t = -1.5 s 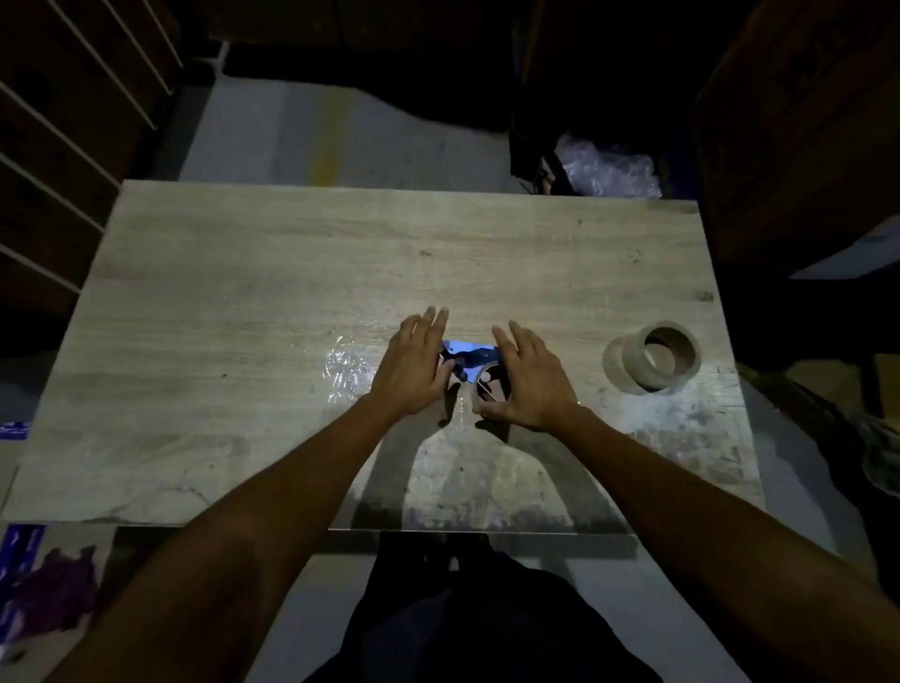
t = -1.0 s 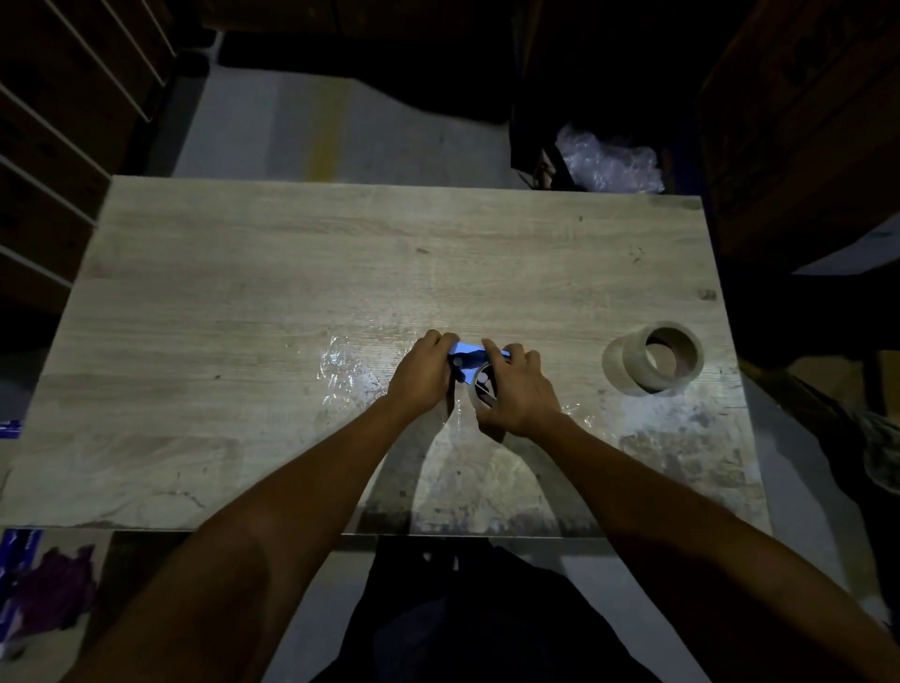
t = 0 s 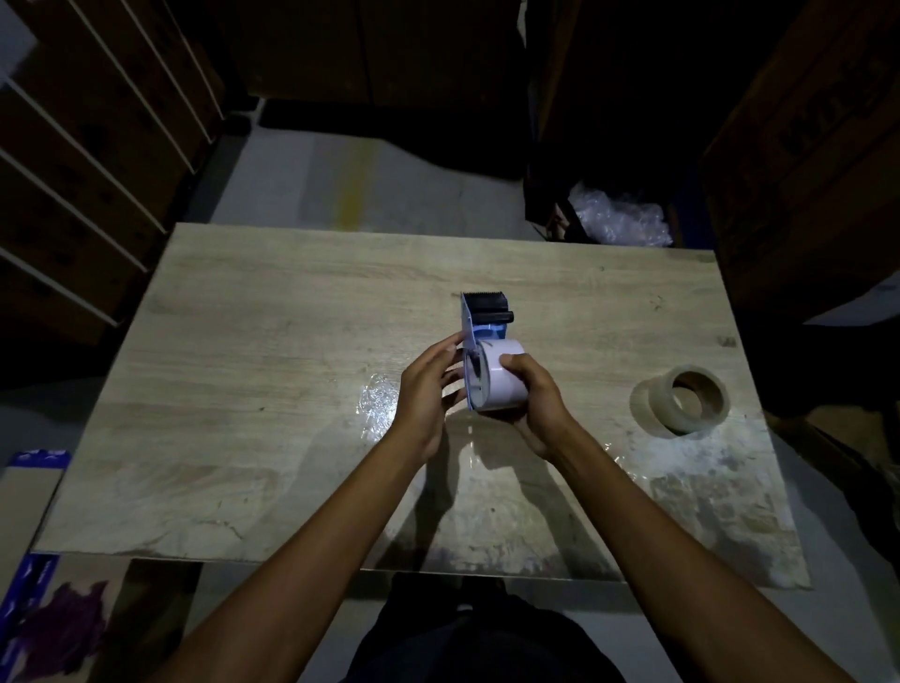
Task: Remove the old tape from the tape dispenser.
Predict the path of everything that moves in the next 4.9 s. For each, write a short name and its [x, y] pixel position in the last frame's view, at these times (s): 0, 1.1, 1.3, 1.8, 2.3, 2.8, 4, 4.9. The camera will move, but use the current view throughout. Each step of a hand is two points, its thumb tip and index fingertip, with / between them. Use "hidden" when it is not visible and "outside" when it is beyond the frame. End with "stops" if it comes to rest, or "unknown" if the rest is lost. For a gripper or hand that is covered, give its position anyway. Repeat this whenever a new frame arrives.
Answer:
blue tape dispenser: [485, 334] [443, 323] [429, 329] [398, 345] [396, 315] [395, 319] [412, 385] [431, 398]
thin, nearly empty tape roll: [496, 375] [445, 366] [418, 365] [382, 399] [399, 356] [399, 360] [431, 396] [475, 347]
left hand: [455, 349]/[472, 336] [454, 348]/[455, 336] [434, 337]/[444, 337] [386, 381]/[397, 375] [371, 298]/[414, 324] [391, 313]/[411, 320] [402, 379]/[405, 394] [454, 321]/[461, 306]
right hand: [497, 362]/[483, 355] [469, 356]/[480, 317] [447, 351]/[456, 325] [432, 310]/[431, 325] [441, 307]/[454, 289] [381, 379]/[411, 310] [411, 406]/[443, 366] [479, 332]/[503, 289]

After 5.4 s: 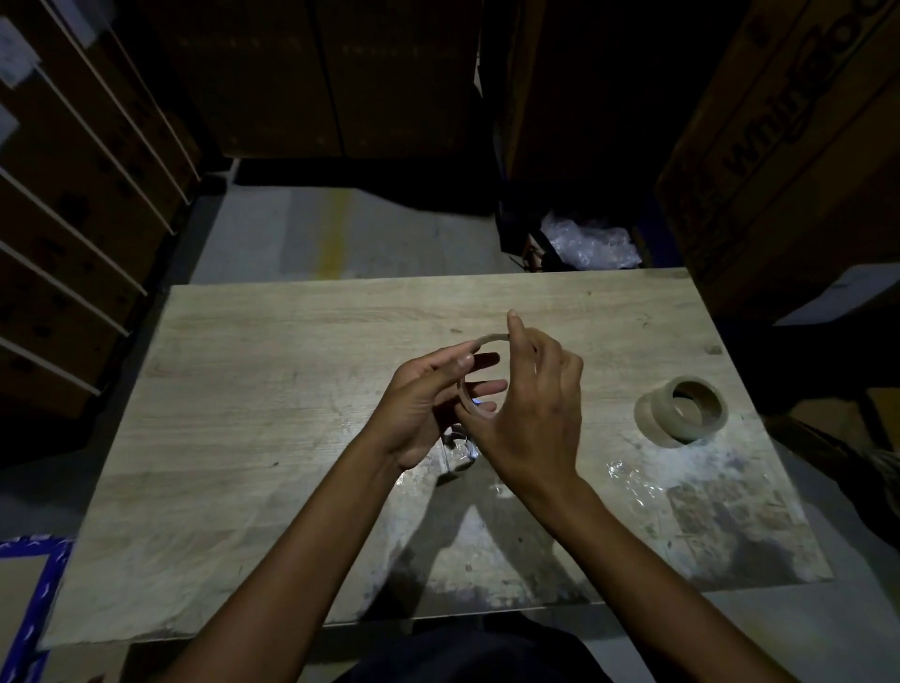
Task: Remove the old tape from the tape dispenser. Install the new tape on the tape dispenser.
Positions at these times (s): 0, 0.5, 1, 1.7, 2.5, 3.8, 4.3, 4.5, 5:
thin, nearly empty tape roll: [494, 377] [457, 367] [448, 362] [439, 380] [543, 360] [654, 346] stops
full clear tape roll: [688, 408] [688, 408] [688, 408] [688, 408] [688, 408] [688, 408] [690, 408] [695, 405] [664, 364]
left hand: [467, 360]/[477, 347] [433, 341]/[453, 321] [419, 333]/[448, 307] [425, 384]/[448, 385] [529, 344]/[539, 328] [624, 364]/[629, 365] [662, 387]/[675, 391] [673, 386]/[686, 391] [643, 348]/[639, 338]
right hand: [460, 385]/[520, 315] [446, 375]/[474, 337] [427, 402]/[469, 355] [454, 358]/[446, 354] [544, 372]/[574, 316] [666, 339]/[691, 327] [713, 387]/[714, 394] [725, 395]/[704, 402] [690, 360]/[693, 349]

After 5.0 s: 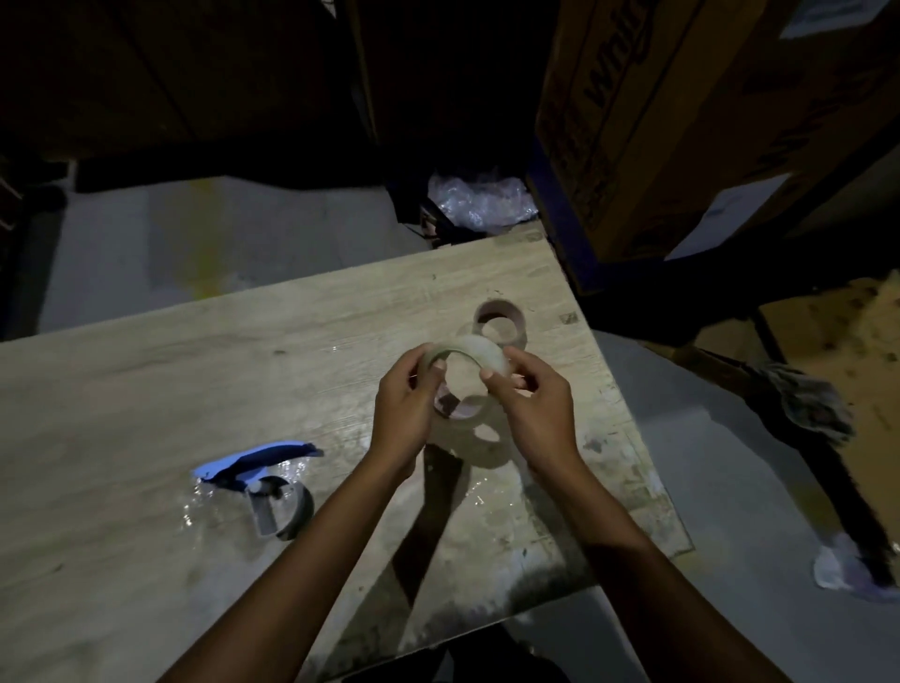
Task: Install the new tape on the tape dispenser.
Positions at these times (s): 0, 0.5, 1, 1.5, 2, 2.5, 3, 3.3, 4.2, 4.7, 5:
full clear tape roll: [463, 376] [280, 420] [98, 455] outside outside outside outside outside outside [105, 485] [199, 520]
left hand: [439, 361]/[441, 345] [243, 383]/[285, 366] [73, 422]/[147, 379] outside [42, 506]/outside outside outside outside outside [84, 479]/[94, 470] [173, 522]/[180, 517]
right hand: [484, 370]/[500, 348] [232, 449]/[293, 365] [55, 489]/[124, 395] [132, 406]/[108, 435] [108, 403]/[56, 408] outside/[37, 383] outside outside outside [62, 494]/[155, 405] [163, 524]/[247, 460]

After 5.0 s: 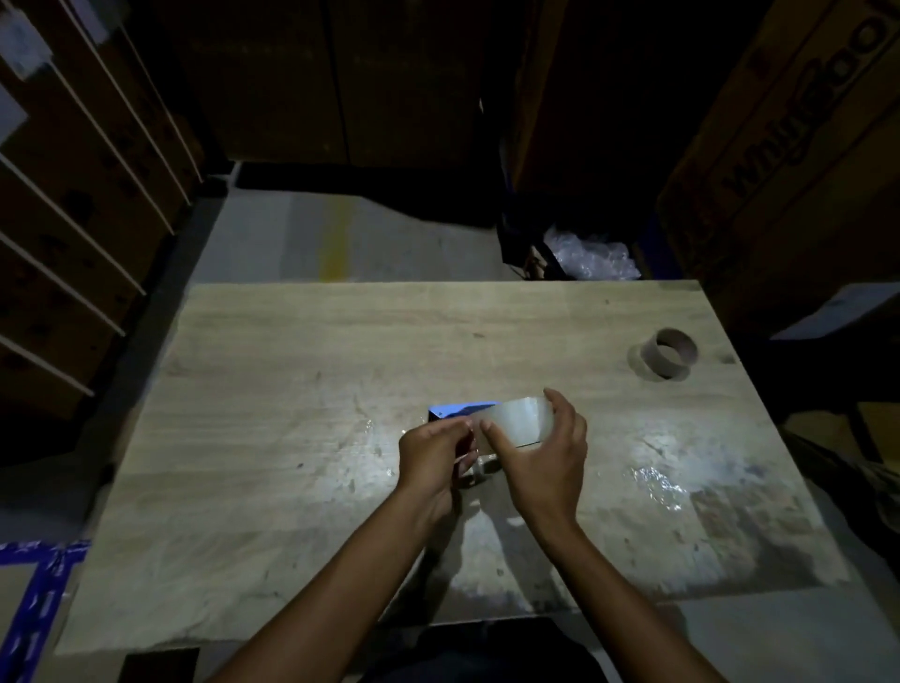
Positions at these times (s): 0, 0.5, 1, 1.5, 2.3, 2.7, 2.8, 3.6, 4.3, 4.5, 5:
blue tape dispenser: [464, 423] [464, 423] [464, 423] [464, 423] [473, 406] [507, 362] [513, 359] [556, 325] [538, 358] [531, 391] [492, 423]
full clear tape roll: [512, 425] [506, 464] [495, 453] [486, 451] [465, 439] [509, 374] [515, 368] [523, 332] [525, 364] [514, 393] [495, 446]
left hand: [469, 428]/[476, 425] [471, 455]/[489, 463] [476, 465]/[482, 457] [470, 459]/[473, 455] [447, 426]/[450, 429] [505, 345]/[499, 354] [514, 345]/[506, 349] [525, 318]/[513, 299] [519, 358]/[507, 331] [504, 381]/[500, 357] [488, 411]/[485, 400]
right hand: [490, 420]/[547, 390] [523, 450]/[520, 437] [508, 425]/[500, 433] [505, 412]/[504, 432] [512, 411]/[510, 411] [518, 412]/[521, 402] [521, 406]/[525, 392] [552, 323]/[548, 327] [546, 369]/[523, 375] [538, 396]/[519, 401] [499, 430]/[494, 410]

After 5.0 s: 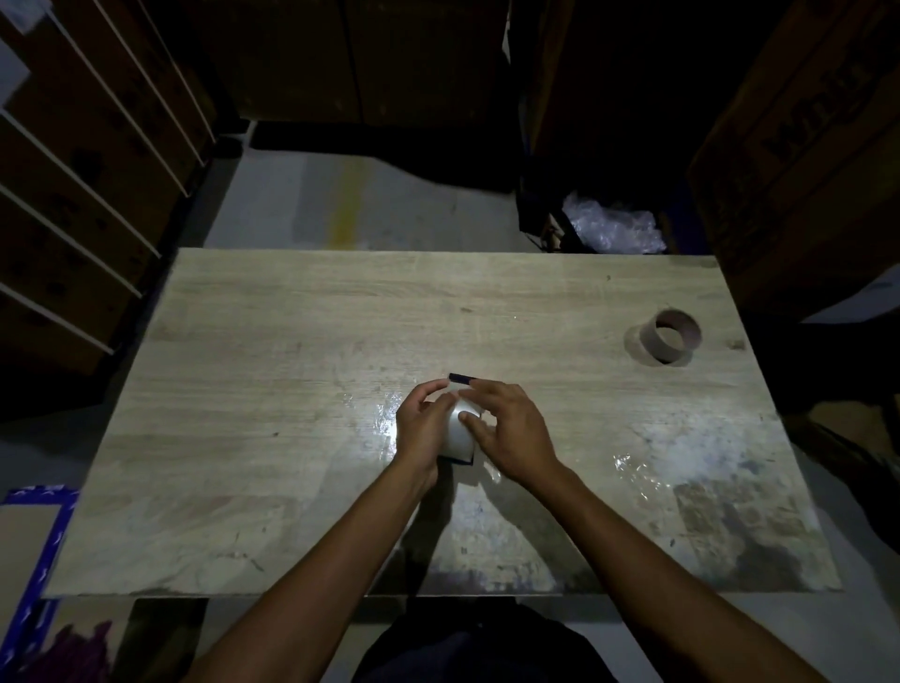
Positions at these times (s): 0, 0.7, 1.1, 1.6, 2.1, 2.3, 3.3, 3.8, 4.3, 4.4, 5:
blue tape dispenser: [460, 404] [451, 422] [448, 421] [451, 420] [454, 420] stops
full clear tape roll: [460, 428] [452, 455] [452, 458] stops
left hand: [455, 392]/[454, 381] [444, 436]/[447, 415] [448, 426]/[447, 413] [448, 427]/[451, 428] [453, 427]/[450, 426] [455, 433]/[450, 425] stops
right hand: [464, 413]/[463, 391] [459, 436]/[457, 434] [454, 435]/[451, 430] [453, 429]/[451, 430] [464, 434]/[458, 429] [464, 431]/[461, 431] [459, 434]/[460, 435] [466, 422]/[464, 423] [460, 429]/[458, 422] [463, 428]/[461, 420] [467, 432]/[462, 424]

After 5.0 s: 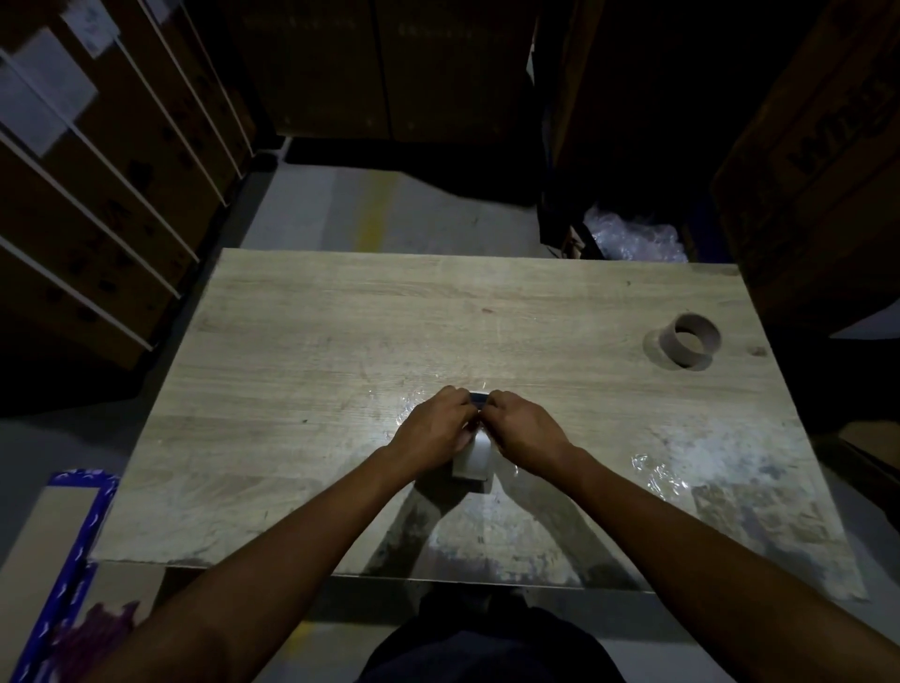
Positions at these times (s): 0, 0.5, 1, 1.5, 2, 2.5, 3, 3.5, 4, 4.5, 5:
blue tape dispenser: [478, 411] [475, 411] [478, 412] [475, 414] [471, 418] [472, 421] [474, 424] [476, 428] [479, 431] stops
full clear tape roll: [472, 452] [473, 452] [475, 453] [479, 452] [472, 455] [474, 460] [474, 464] [481, 466] [476, 477] [479, 480] [467, 486]
left hand: [476, 423]/[472, 421] [475, 417]/[472, 418] [467, 410]/[467, 415] [478, 425]/[468, 419] [468, 430]/[473, 421] [468, 430]/[465, 424] [481, 450]/[478, 430] [475, 458]/[470, 420] [470, 475]/[474, 439] [480, 485]/[463, 445] [494, 447]/[461, 401]
right hand: [486, 422]/[481, 415] [489, 419]/[485, 414] [481, 414]/[476, 409] [473, 409]/[477, 412] [482, 411]/[484, 418] [478, 421]/[481, 426] [483, 403]/[487, 412] [492, 392]/[493, 400] [482, 387]/[487, 393] stops

